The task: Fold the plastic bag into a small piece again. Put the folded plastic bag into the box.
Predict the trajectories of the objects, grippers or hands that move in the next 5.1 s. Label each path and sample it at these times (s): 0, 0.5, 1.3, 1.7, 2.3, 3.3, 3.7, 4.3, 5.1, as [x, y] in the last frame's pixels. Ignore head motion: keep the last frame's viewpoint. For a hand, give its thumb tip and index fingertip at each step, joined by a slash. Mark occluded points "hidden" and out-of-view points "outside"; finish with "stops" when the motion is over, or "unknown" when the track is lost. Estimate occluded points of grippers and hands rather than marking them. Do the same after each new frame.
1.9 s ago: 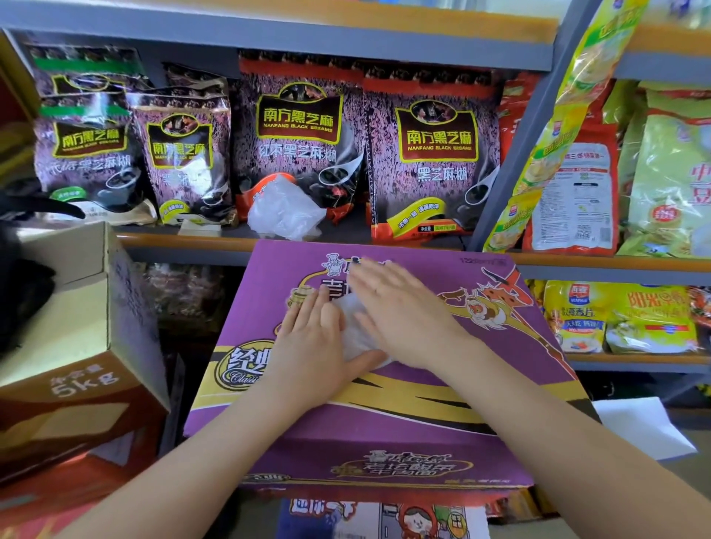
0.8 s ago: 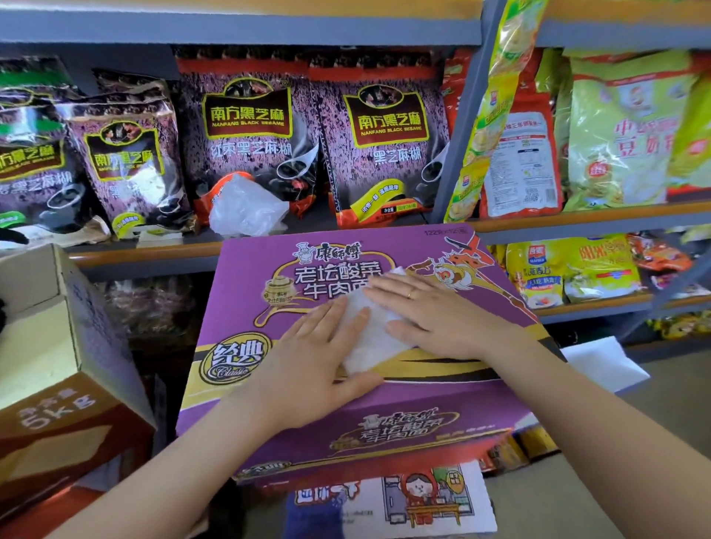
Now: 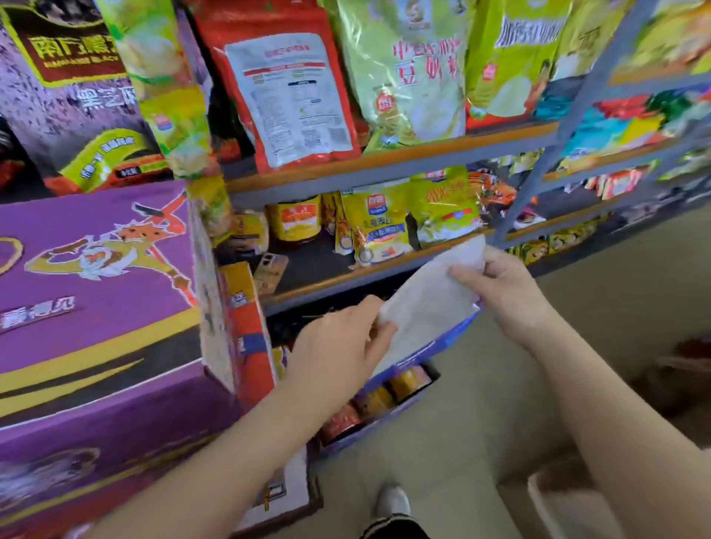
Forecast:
small folded white plastic bag: [435, 291] [400, 325] hidden hidden hidden hidden hidden hidden hidden
translucent plastic bag with handles: outside outside outside outside outside outside [43, 200] [48, 253] [243, 359]
left hand: [394, 321]/[375, 328] [353, 335]/[350, 332] [345, 302]/[337, 296] [302, 219]/[284, 211] outside outside outside outside [37, 430]/[10, 419]
right hand: [448, 269]/[447, 271] [411, 305]/[412, 304] [390, 292]/[391, 297] [349, 201]/[352, 208] outside/[13, 167] outside [21, 92]/[27, 116] outside [303, 252]/[293, 262]

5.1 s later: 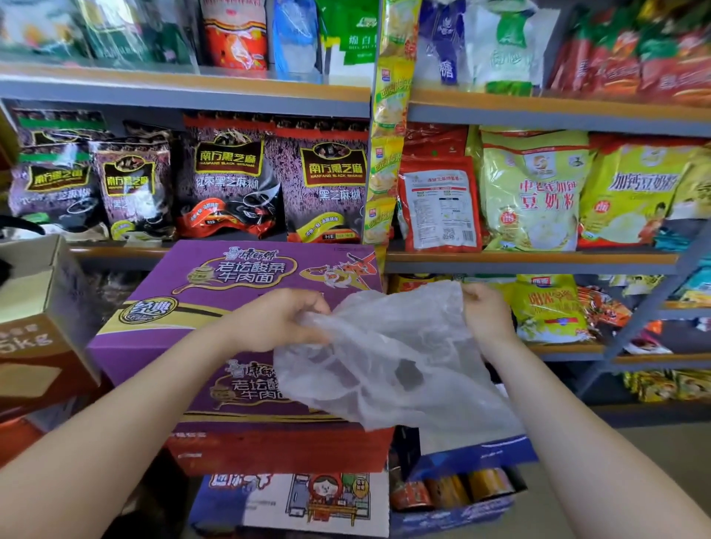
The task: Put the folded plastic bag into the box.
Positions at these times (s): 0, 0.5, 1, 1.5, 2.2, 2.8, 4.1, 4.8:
translucent plastic bag with handles: [394, 358] [367, 402] [395, 424] [389, 428] [383, 434] [395, 436] [362, 445] [338, 409]
left hand: [329, 339]/[331, 325] [342, 333]/[366, 328] [342, 349]/[374, 331] [396, 385]/[405, 377] [362, 385]/[379, 369] [409, 364]/[398, 350] [347, 338]/[341, 348] [279, 348]/[267, 315]
right hand: [452, 296]/[444, 301] [374, 338]/[375, 301] [429, 347]/[403, 331] [432, 356]/[427, 354] [392, 346]/[394, 373] [391, 319]/[389, 323] [385, 395]/[387, 376] [417, 380]/[421, 390]

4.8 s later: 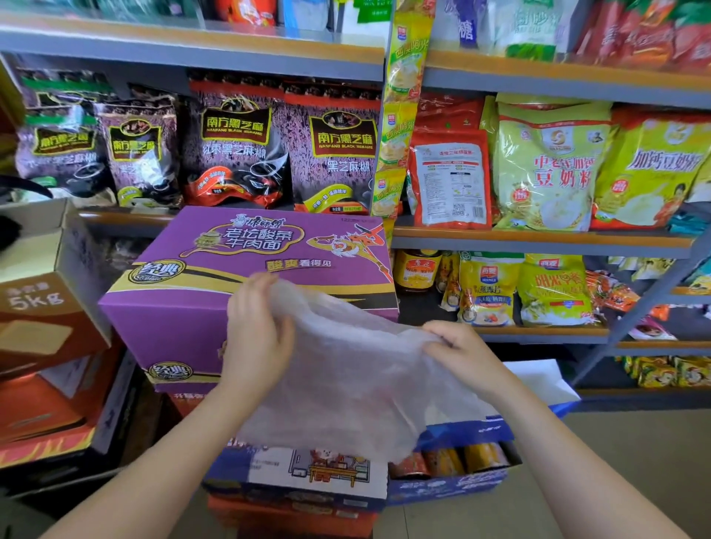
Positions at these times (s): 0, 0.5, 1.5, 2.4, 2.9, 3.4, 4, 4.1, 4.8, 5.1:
translucent plastic bag with handles: [342, 372] [375, 382] [385, 393] [358, 401] [286, 315] [247, 292] [270, 285] [270, 280] [245, 241] [238, 238]
left hand: [286, 310]/[274, 278] [374, 334]/[363, 301] [347, 373]/[348, 375] [337, 320]/[300, 329] [224, 206]/[213, 191] [259, 208]/[258, 223] [256, 209]/[246, 218] [255, 198]/[249, 205] [279, 229]/[288, 229] [275, 254]/[273, 259]
right hand: [422, 346]/[425, 356] [415, 329]/[391, 299] [470, 296]/[452, 287] [376, 332]/[398, 336] [331, 234]/[332, 255] [271, 214]/[272, 222] [333, 211]/[339, 215] [326, 194]/[328, 192] [294, 213]/[296, 211] [296, 270]/[302, 225]

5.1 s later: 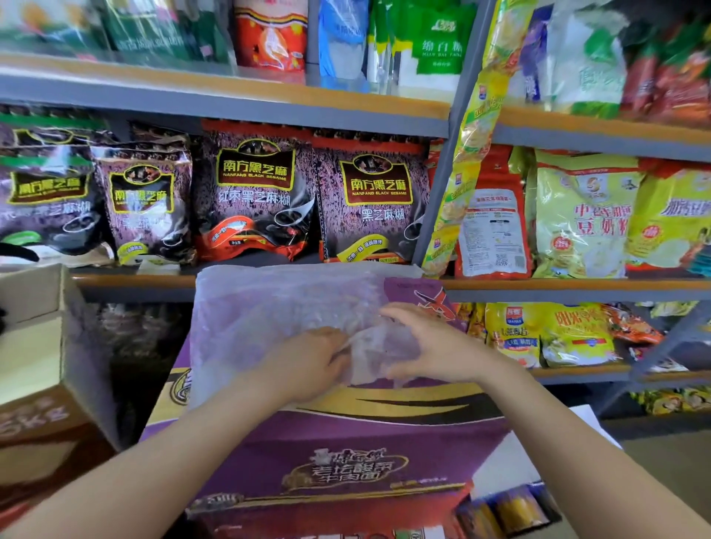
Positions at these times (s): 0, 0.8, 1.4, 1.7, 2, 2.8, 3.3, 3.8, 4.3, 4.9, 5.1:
translucent plastic bag with handles: [300, 328] [322, 353] [345, 351] [355, 349] [358, 354] [351, 363] [352, 363] [354, 318] [349, 321] stops
left hand: [349, 348]/[341, 349] [352, 352]/[352, 351] [368, 392]/[352, 348] [379, 391]/[371, 357] [403, 388]/[400, 387] [305, 454]/[329, 440] [248, 379]/[213, 370] [299, 343]/[290, 331] [294, 394]/[306, 332] [300, 362]/[274, 321] [363, 355]/[343, 316]
right hand: [380, 369]/[373, 306] [428, 353]/[417, 334] [479, 366]/[474, 323] [493, 372]/[480, 342] [525, 373]/[486, 328] [421, 386]/[400, 366] [335, 452]/[330, 408] [343, 361]/[340, 359] [332, 369]/[339, 373] [420, 364]/[429, 329] [461, 350]/[448, 326]

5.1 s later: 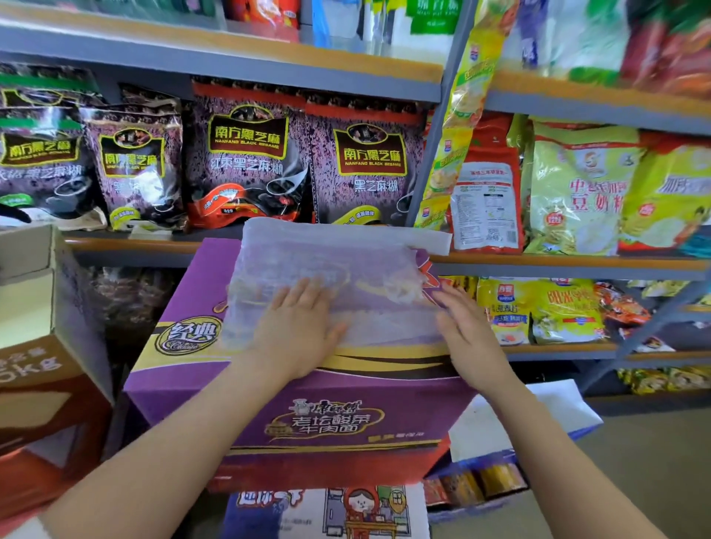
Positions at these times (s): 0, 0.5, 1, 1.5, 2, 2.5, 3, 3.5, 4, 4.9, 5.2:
translucent plastic bag with handles: [333, 284] [333, 284] [332, 287] [319, 281] [311, 292] [296, 315] [298, 325] [312, 327] [319, 323] [299, 323] [288, 311]
left hand: [345, 315]/[328, 279] [428, 334]/[414, 291] [414, 329]/[394, 289] [362, 299]/[337, 283] [278, 290]/[253, 252] [258, 233]/[255, 233] [254, 244]/[243, 242] [334, 266]/[316, 231] [330, 252]/[309, 227] [267, 262]/[274, 232] [233, 347]/[250, 315]
right hand: [439, 311]/[430, 291] [465, 320]/[452, 326] [499, 320]/[500, 300] [411, 294]/[411, 295] [278, 236]/[275, 231] [267, 240]/[272, 239] [320, 255]/[337, 252] [363, 245]/[368, 254] [396, 237]/[396, 237] [360, 252]/[369, 229] [267, 312]/[254, 289]

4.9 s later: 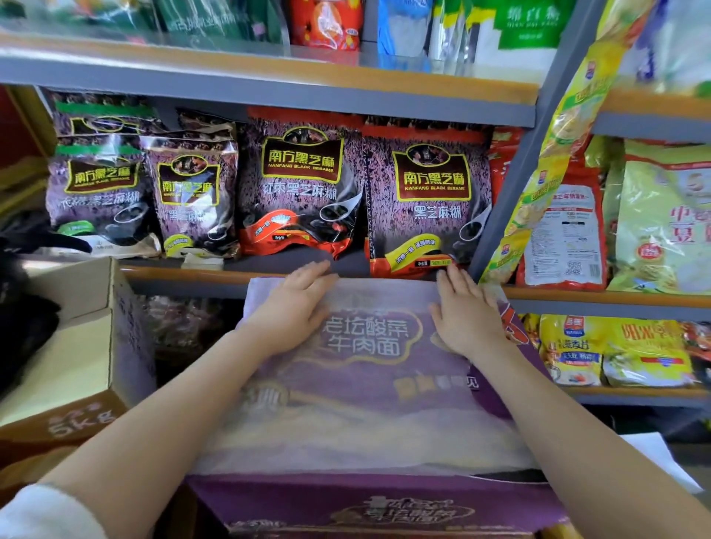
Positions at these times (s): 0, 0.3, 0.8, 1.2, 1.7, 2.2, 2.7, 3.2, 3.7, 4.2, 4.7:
translucent plastic bag with handles: [361, 378] [357, 376] [350, 377] [330, 381] [355, 346] [357, 349] [377, 348] [371, 345] [375, 348] [386, 347] [391, 345]
left hand: [328, 307]/[334, 273] [299, 423]/[313, 376] [246, 460]/[256, 439] [213, 361]/[233, 337] [241, 313]/[243, 332] [261, 327]/[241, 340] [324, 336]/[312, 346] [346, 363]/[313, 314] [351, 384]/[317, 294] [374, 373]/[325, 296] [465, 373]/[409, 308]
right hand: [429, 297]/[439, 268] [334, 376]/[317, 344] [331, 375]/[325, 377] [333, 390]/[351, 405] [336, 311]/[352, 322] [343, 311]/[356, 320] [361, 304]/[370, 310] [368, 298]/[369, 302] [351, 327]/[360, 289] [443, 337]/[468, 302] [464, 337]/[480, 303]

